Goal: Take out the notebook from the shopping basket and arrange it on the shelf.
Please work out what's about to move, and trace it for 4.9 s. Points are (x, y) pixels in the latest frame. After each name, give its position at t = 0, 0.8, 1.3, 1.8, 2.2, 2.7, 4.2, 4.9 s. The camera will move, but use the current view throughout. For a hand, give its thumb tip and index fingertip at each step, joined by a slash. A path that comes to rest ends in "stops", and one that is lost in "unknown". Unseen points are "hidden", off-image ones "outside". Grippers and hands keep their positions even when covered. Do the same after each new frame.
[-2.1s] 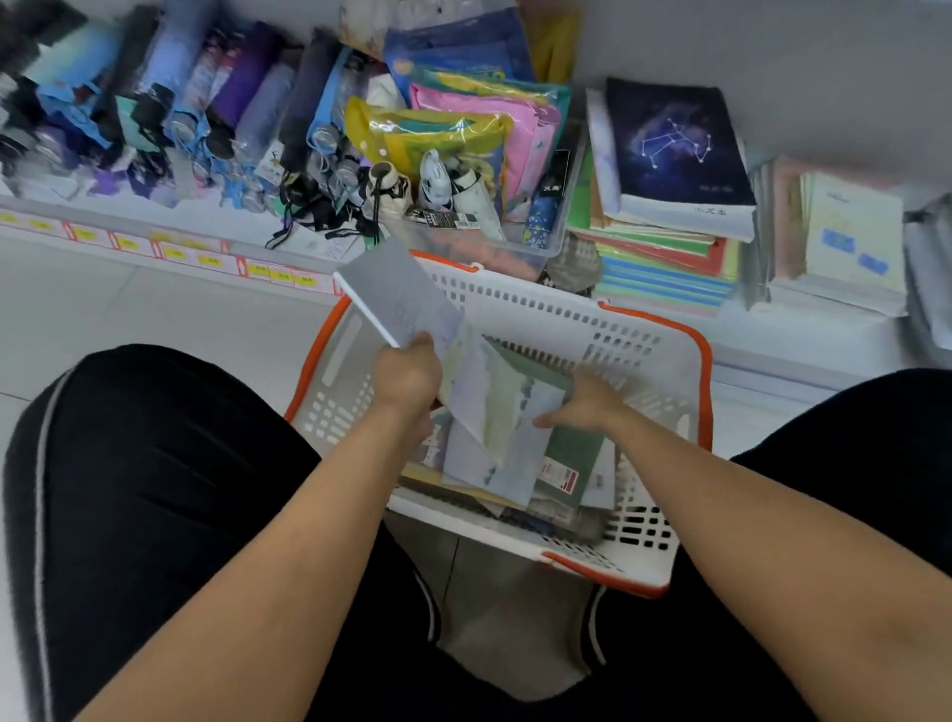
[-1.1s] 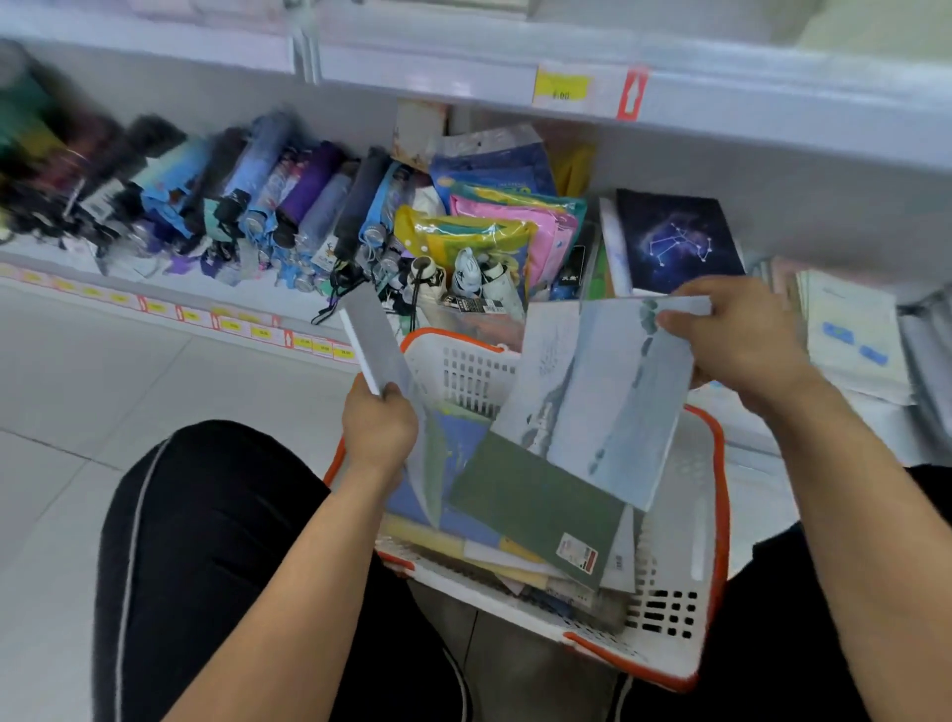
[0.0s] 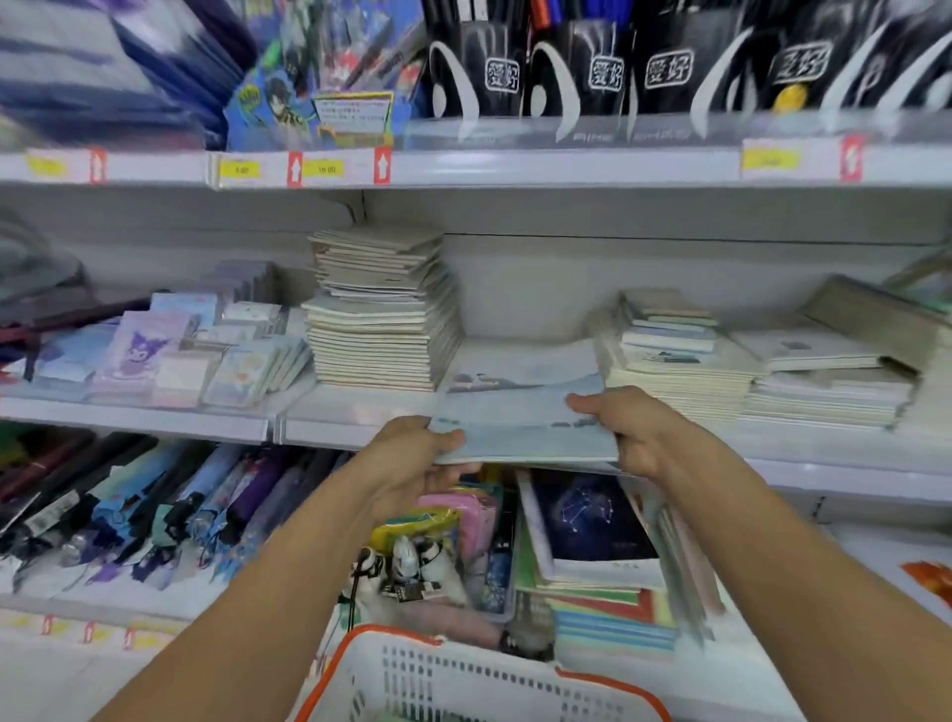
pale blue landscape notebook: (524, 405) (522, 370) (523, 352) stops
dark green and white DREAM notebook: outside outside outside outside outside outside (446, 474) hidden
blue and yellow astronaut notebook: outside outside outside outside outside outside (461, 609) (510, 381)
left hand: (469, 438)/(468, 435) (481, 389)/(458, 391) (446, 503)/(449, 498) outside outside outside (406, 602)/(347, 512) (485, 409)/(474, 402)
right hand: (565, 405)/(561, 402) (585, 403)/(585, 403) (511, 588)/(515, 577) outside outside outside (523, 660)/(511, 605) (552, 407)/(557, 388)

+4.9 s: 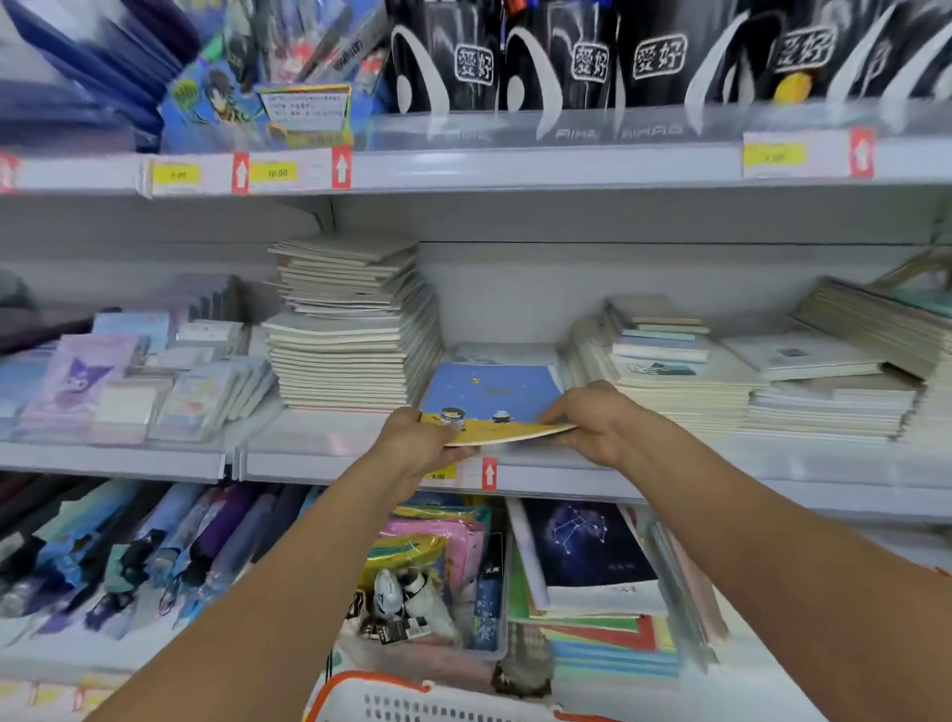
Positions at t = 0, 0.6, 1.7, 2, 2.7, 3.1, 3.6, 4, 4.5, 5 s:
blue and yellow astronaut notebook: (494, 402) (506, 373) hidden hidden hidden hidden hidden (507, 362) stops
lavender and green watercolor notebook with white back: hidden hidden outside outside outside outside outside outside (233, 556) (506, 336)
yellow cartoon notebook: outside outside outside outside outside outside outside (490, 644) (410, 609) (502, 426)
left hand: (467, 435)/(455, 427) (475, 408)/(439, 413) outside outside outside outside outside outside (346, 589)/(338, 554) (436, 457)/(419, 434)
right hand: (542, 430)/(545, 408) (545, 413)/(562, 410) outside outside outside outside outside (542, 592)/(533, 603) (537, 682)/(545, 608) (551, 432)/(542, 425)

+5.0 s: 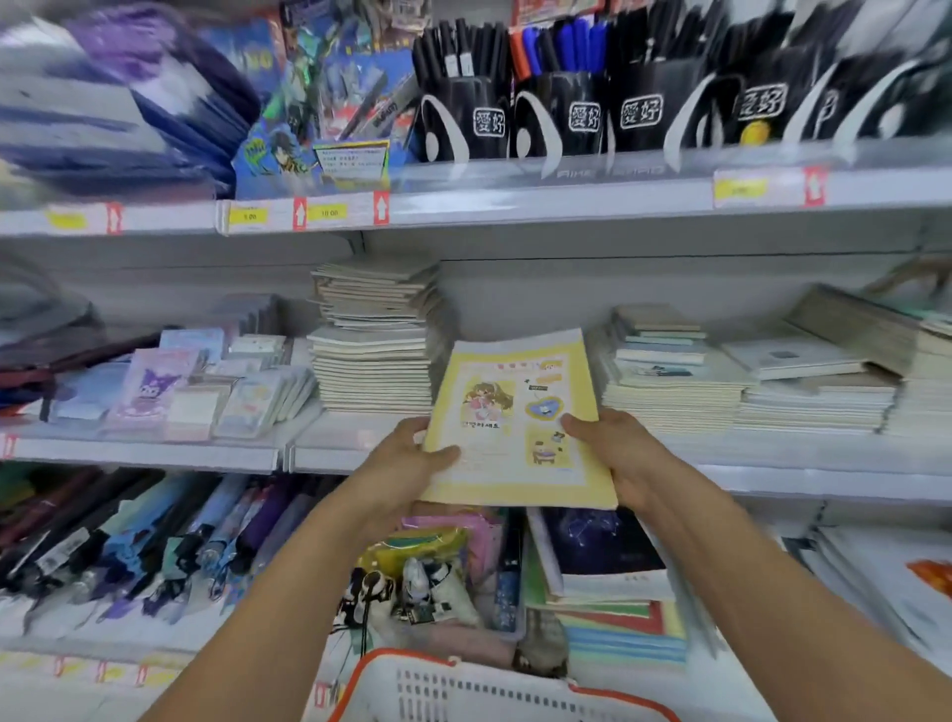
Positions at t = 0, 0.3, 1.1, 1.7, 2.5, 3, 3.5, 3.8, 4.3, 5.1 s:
yellow cartoon notebook: (518, 423) (514, 405) (516, 372) hidden hidden hidden hidden hidden hidden (521, 359)
Passcare notebook with orange spine: outside outside outside outside outside outside outside outside outside (331, 614)
cream notebook with ink drawing: outside outside outside outside outside outside outside outside outside (434, 683)
left hand: (462, 444)/(447, 427) (487, 421)/(462, 421) (466, 396)/(458, 395) outside outside outside (418, 710)/outside outside outside (407, 607)/(394, 591)
right hand: (559, 424)/(551, 419) (537, 426)/(550, 413) (559, 415)/(563, 387) outside outside (506, 720)/(490, 717) outside outside outside (555, 704)/(554, 659)

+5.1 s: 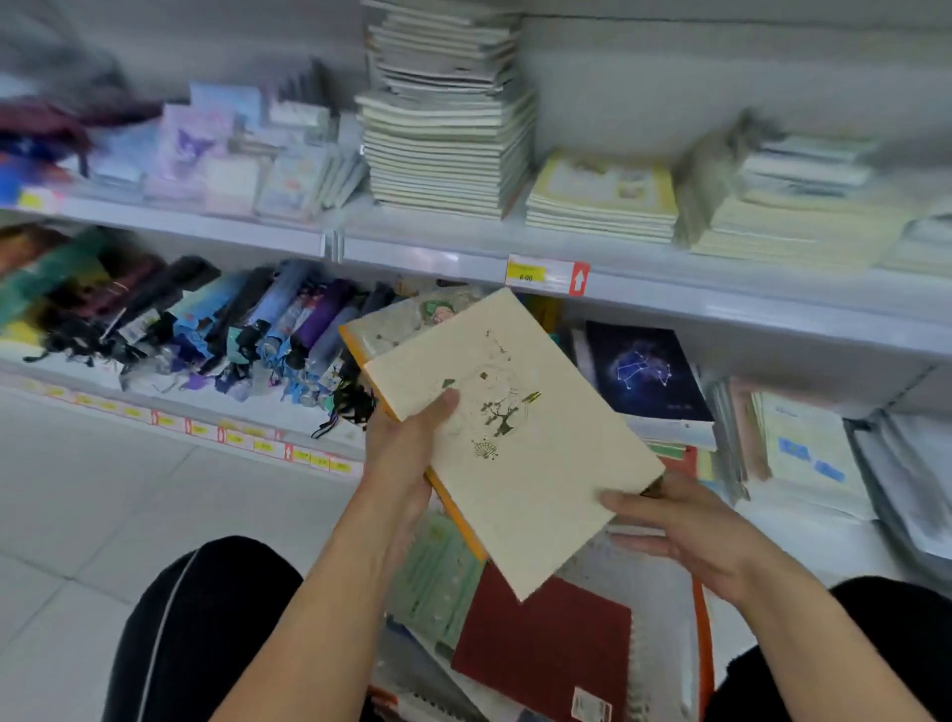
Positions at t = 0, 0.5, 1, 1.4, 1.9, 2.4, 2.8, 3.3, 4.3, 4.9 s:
Passcare notebook with orange spine: (402, 320) outside (627, 144) (630, 110) (556, 133) hidden hidden hidden hidden hidden
cream notebook with ink drawing: (510, 439) (669, 162) (656, 208) (635, 154) (619, 154) (614, 158) (605, 180) stops
dark red and white DREAM notebook: (547, 643) (547, 643) (547, 643) (547, 643) (547, 643) (547, 643) (547, 643) (533, 621) (481, 568) (431, 571)
mint green cartoon notebook: (436, 578) (436, 578) (436, 578) (436, 578) (436, 578) (436, 578) (436, 578) (436, 578) (436, 578) (495, 591)
left hand: (459, 398)/(446, 384) (588, 139)/(571, 109) (568, 237)/(569, 227) (600, 197)/(568, 186) (552, 206)/(550, 182) (544, 191)/(540, 172) (490, 480)/(479, 475) (473, 613)/(453, 625) (481, 518)/(493, 547) (405, 536)/(407, 525)
right hand: (601, 501)/(602, 467) (656, 237)/(664, 215) (680, 243)/(662, 237) (660, 210)/(666, 203) (643, 223)/(669, 202) (655, 201)/(670, 189) (515, 566)/(522, 541) (557, 623)/(573, 575) (471, 578)/(469, 573) (515, 590)/(515, 594)

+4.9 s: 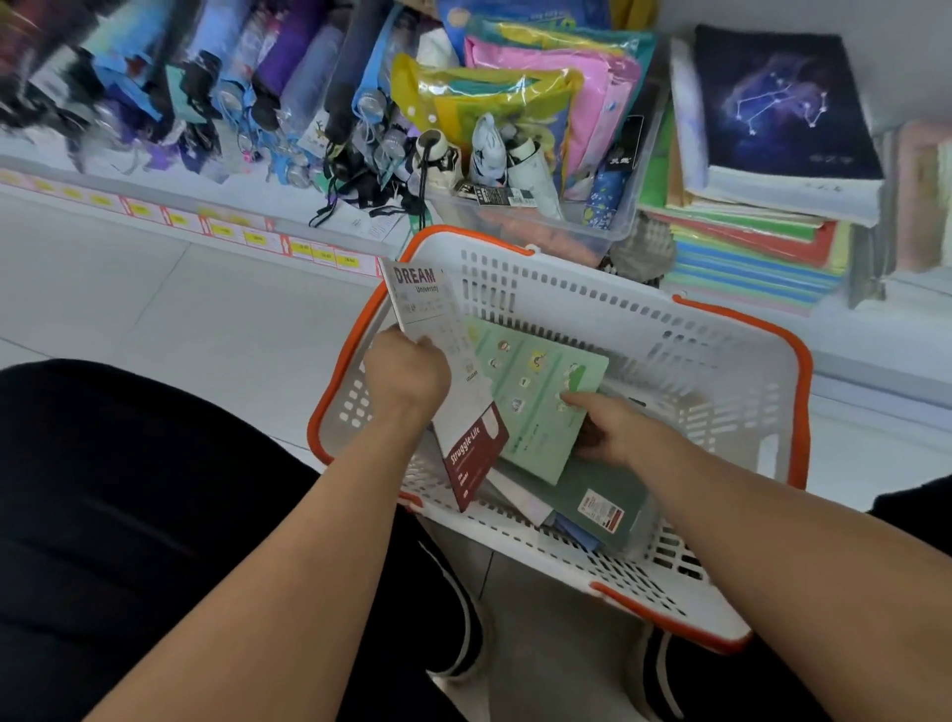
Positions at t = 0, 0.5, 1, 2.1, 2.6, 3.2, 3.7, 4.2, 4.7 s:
dark red and white DREAM notebook: (443, 380) (339, 281) (477, 63) hidden hidden hidden hidden hidden hidden
mint green cartoon notebook: (533, 399) (680, 195) (641, 62) outside outside outside hidden hidden hidden
dark green and white DREAM notebook: (595, 494) (595, 494) (595, 494) hidden hidden hidden (577, 411) (567, 416) (511, 334)
left hand: (419, 337)/(422, 324) (317, 225)/(320, 214) outside unknown
right hand: (557, 399)/(556, 403) (780, 81)/(745, 62) (942, 11)/outside outside outside outside (568, 452)/(591, 407) (589, 471)/(621, 409) (509, 357)/(512, 379)

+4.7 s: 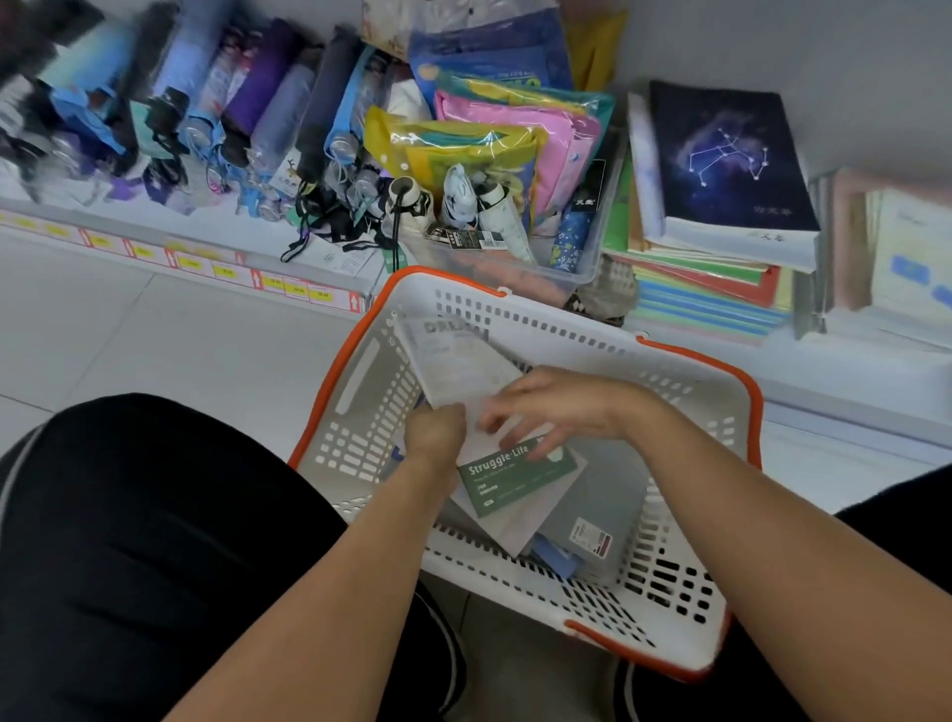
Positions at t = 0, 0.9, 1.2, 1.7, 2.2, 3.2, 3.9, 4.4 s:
dark green and white DREAM notebook: (483, 409) (417, 428) (374, 298) outside hidden hidden hidden hidden
white notebook with watercolor house: (521, 514) (569, 351) (497, 428) outside outside outside hidden hidden
gray notebook: (599, 506) (599, 506) (599, 506) (599, 506) hidden hidden (548, 469) (521, 495)
left hand: (463, 408)/(463, 401) (405, 403)/(405, 392) (424, 370)/(414, 351) outside outside outside (469, 457)/(460, 462) (521, 411)/(506, 457)
right hand: (483, 406)/(487, 426) (628, 290)/(618, 288) (609, 431)/(587, 427) (731, 107)/(756, 12) outside outside (552, 507)/(585, 442) (525, 468)/(529, 459)

